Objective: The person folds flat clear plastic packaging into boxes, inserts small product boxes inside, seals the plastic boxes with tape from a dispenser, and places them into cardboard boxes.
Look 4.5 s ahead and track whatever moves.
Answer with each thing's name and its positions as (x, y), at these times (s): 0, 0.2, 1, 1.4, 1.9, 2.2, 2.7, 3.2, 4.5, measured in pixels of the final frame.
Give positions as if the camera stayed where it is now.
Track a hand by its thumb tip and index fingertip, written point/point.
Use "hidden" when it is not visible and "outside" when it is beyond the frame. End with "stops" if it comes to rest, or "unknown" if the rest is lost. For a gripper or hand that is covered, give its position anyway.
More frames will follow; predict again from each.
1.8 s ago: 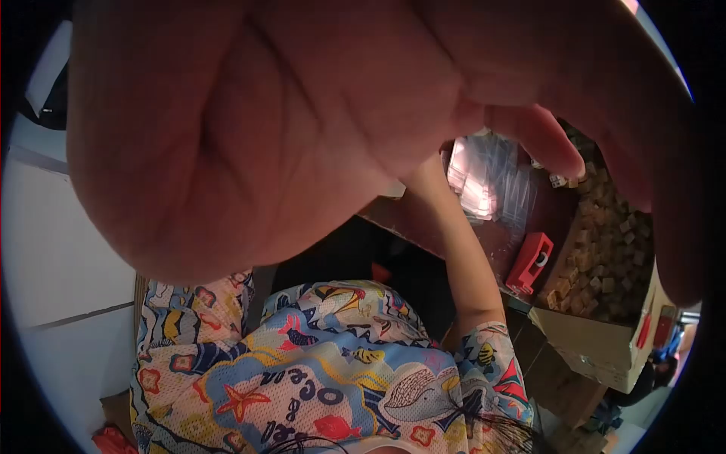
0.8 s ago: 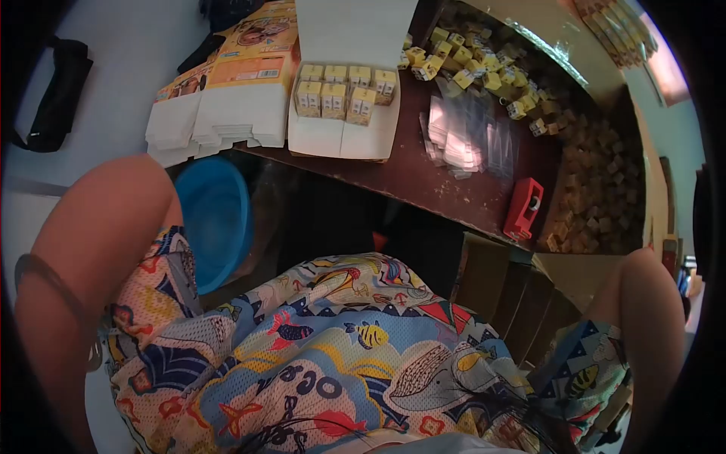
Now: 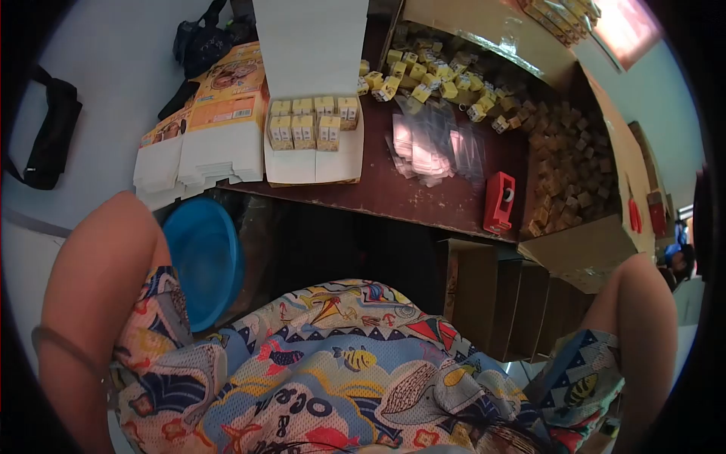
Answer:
clear plastic folding box: hidden hidden hidden hidden (460, 144) (461, 151) (401, 204) (425, 194) (391, 227)

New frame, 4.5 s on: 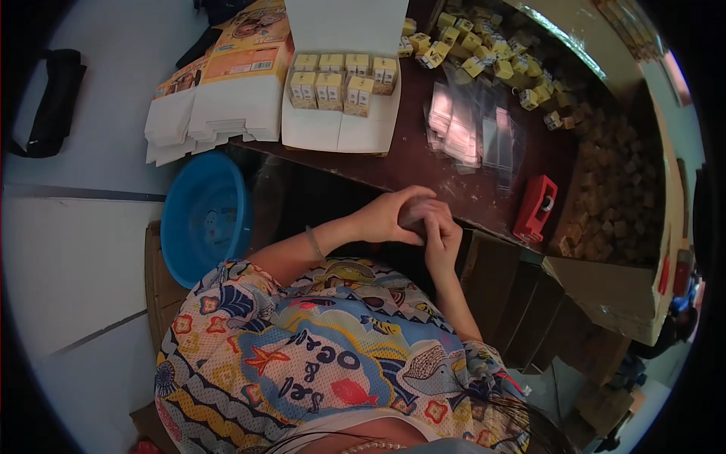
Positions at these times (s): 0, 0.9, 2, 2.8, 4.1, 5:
clear plastic folding box: (417, 216) (401, 245) (424, 198) (434, 179) (432, 169) (434, 181)
small yellow product box: hidden hidden hidden hidden (562, 170) (486, 197)
left hand: (419, 243)/(433, 193) (408, 247)/(423, 234) (428, 222)/(433, 166) (421, 194)/(420, 145) (427, 188)/(443, 168) (423, 194)/(430, 179)
right hand: (424, 216)/(415, 217) (409, 236)/(403, 224) (439, 209)/(441, 193) (441, 198)/(464, 152) (567, 172)/(569, 151) (471, 192)/(496, 179)

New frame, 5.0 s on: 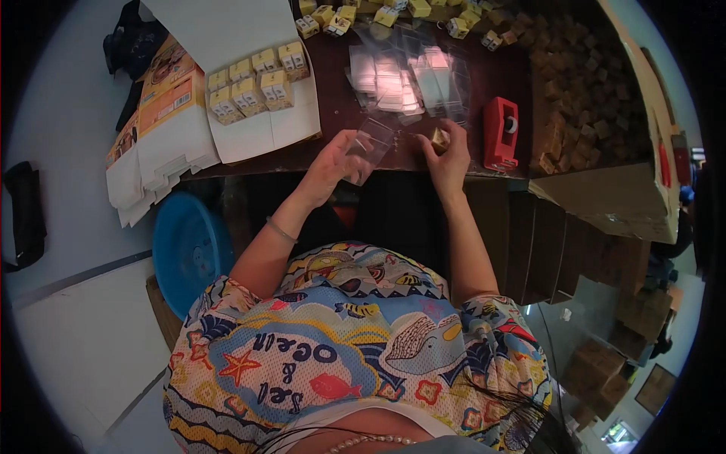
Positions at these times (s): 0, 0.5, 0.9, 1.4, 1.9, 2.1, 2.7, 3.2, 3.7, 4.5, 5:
clear plastic folding box: (370, 143) (378, 148) (363, 143) (351, 171) (351, 175) (357, 172) (358, 168) (368, 182) (373, 181) (370, 126) (373, 130)
small yellow product box: (439, 140) (440, 140) (393, 134) (374, 175) (375, 184) (384, 174) (378, 169) (350, 174) (362, 188) (365, 127) (368, 132)
small yellow product box: (456, 27) (456, 27) (456, 27) (456, 27) (456, 27) (456, 27) (456, 27) (456, 27) (456, 27) (444, 51) (414, 123)
left hand: (358, 160)/(368, 142) (336, 141)/(364, 148) (350, 142)/(355, 135) (343, 154)/(343, 152) (345, 156)/(340, 155) (343, 154)/(341, 155) (343, 153)/(343, 156) (345, 149)/(361, 157) (362, 187)/(382, 150) (370, 143)/(359, 111) (371, 150)/(364, 119)
right hand: (421, 140)/(443, 117) (444, 156)/(445, 118) (392, 160)/(400, 124) (381, 198)/(373, 165) (385, 207)/(375, 172) (391, 196)/(386, 160) (383, 193)/(382, 156) (368, 205)/(354, 190) (396, 174)/(378, 172) (446, 49)/(448, 44) (409, 132)/(416, 105)

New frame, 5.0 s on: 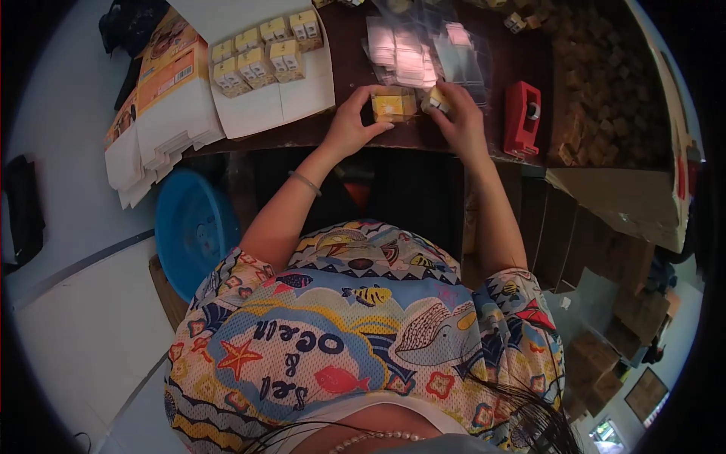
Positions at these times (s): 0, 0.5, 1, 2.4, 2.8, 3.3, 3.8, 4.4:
clear plastic folding box: (394, 106) (397, 110) (391, 116) (396, 119) (445, 117) (510, 134) (510, 133) (488, 130)
small yellow product box: (437, 101) (397, 108) (390, 113) (396, 116) (447, 117) (512, 134) (513, 133) (491, 129)
left hand: (391, 126)/(384, 93) (390, 132)/(389, 92) (395, 109)/(402, 83) (409, 145)/(397, 105) (445, 128)/(451, 94) (513, 148)/(518, 130) (512, 149)/(518, 132) (495, 123)/(501, 120)
right hand: (432, 110)/(440, 82) (419, 94)/(420, 73) (423, 128)/(430, 106) (382, 124)/(394, 91) (449, 140)/(451, 99) (536, 141)/(528, 142) (536, 152)/(531, 154) (493, 149)/(487, 152)

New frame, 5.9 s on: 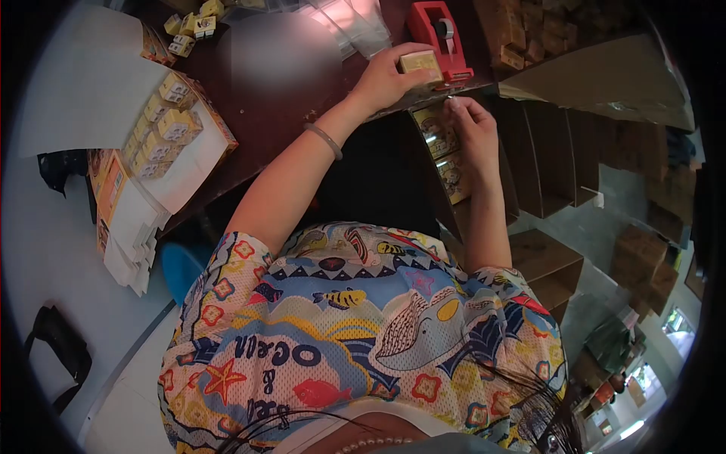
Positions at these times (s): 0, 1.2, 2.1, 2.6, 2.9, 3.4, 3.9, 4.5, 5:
clear plastic folding box: (421, 68) (188, 93) (195, 104) stops
small yellow product box: (421, 66) (182, 91) (192, 103) stops
clear plastic folding box: hidden hidden (360, 1) (320, 61) (306, 149) (315, 160) (318, 205) (314, 197) (326, 207)
left hand: (431, 73)/(432, 52) (244, 157)/(231, 151) (319, 123)/(314, 111) (310, 122)/(317, 68) (287, 138)/(325, 103) (299, 162)/(329, 131) (304, 167)/(340, 158) (313, 174)/(330, 152) (319, 177)/(334, 157)
right hand: (453, 100)/(444, 105) (193, 106)/(169, 78) (358, 10)/(381, 4) (303, 59)/(307, 38) (317, 106)/(305, 93) (328, 150)/(332, 148) (324, 179)/(327, 178) (328, 196)/(321, 187) (315, 183)/(309, 173)

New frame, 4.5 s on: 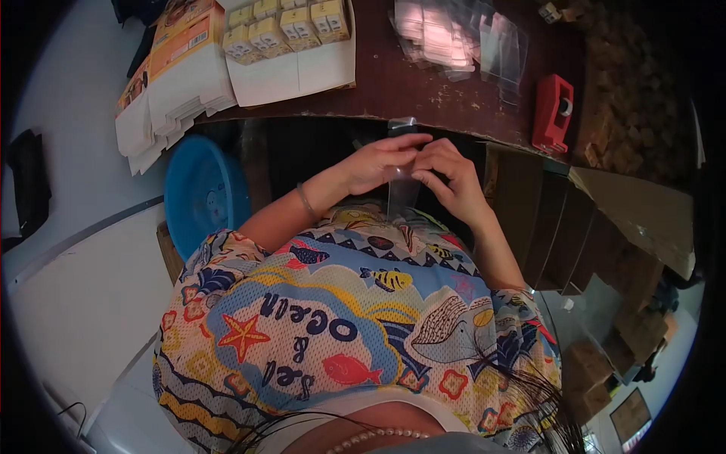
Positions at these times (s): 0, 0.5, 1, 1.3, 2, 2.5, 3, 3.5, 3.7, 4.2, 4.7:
clear plastic folding box: (402, 170) (408, 185) (425, 153) (423, 149) (427, 152) (448, 100) (446, 93) (452, 105) (444, 97) (413, 81) (415, 88)
small yellow product box: hidden hidden hidden hidden hidden hidden (599, 16) (606, 35) (592, 39) (471, 92) (464, 91)
left hand: (413, 150)/(430, 141) (415, 156)/(431, 147) (439, 177)/(448, 124) (436, 174)/(444, 125) (443, 166)/(446, 124) (443, 126)/(430, 68) (407, 55)/(417, 63) (408, 55)/(427, 69) (396, 49)/(418, 63) (370, 59)/(394, 65) (376, 66)/(397, 65)
right hand: (418, 177)/(419, 166) (417, 159)/(414, 147) (442, 157)/(440, 138) (446, 159)/(444, 138) (447, 150)/(447, 135) (446, 131)/(483, 77) (518, 31)/(522, 3) (605, 36)/(612, 34) (599, 46)/(589, 34) (464, 108)/(482, 87) (475, 102)/(469, 76)

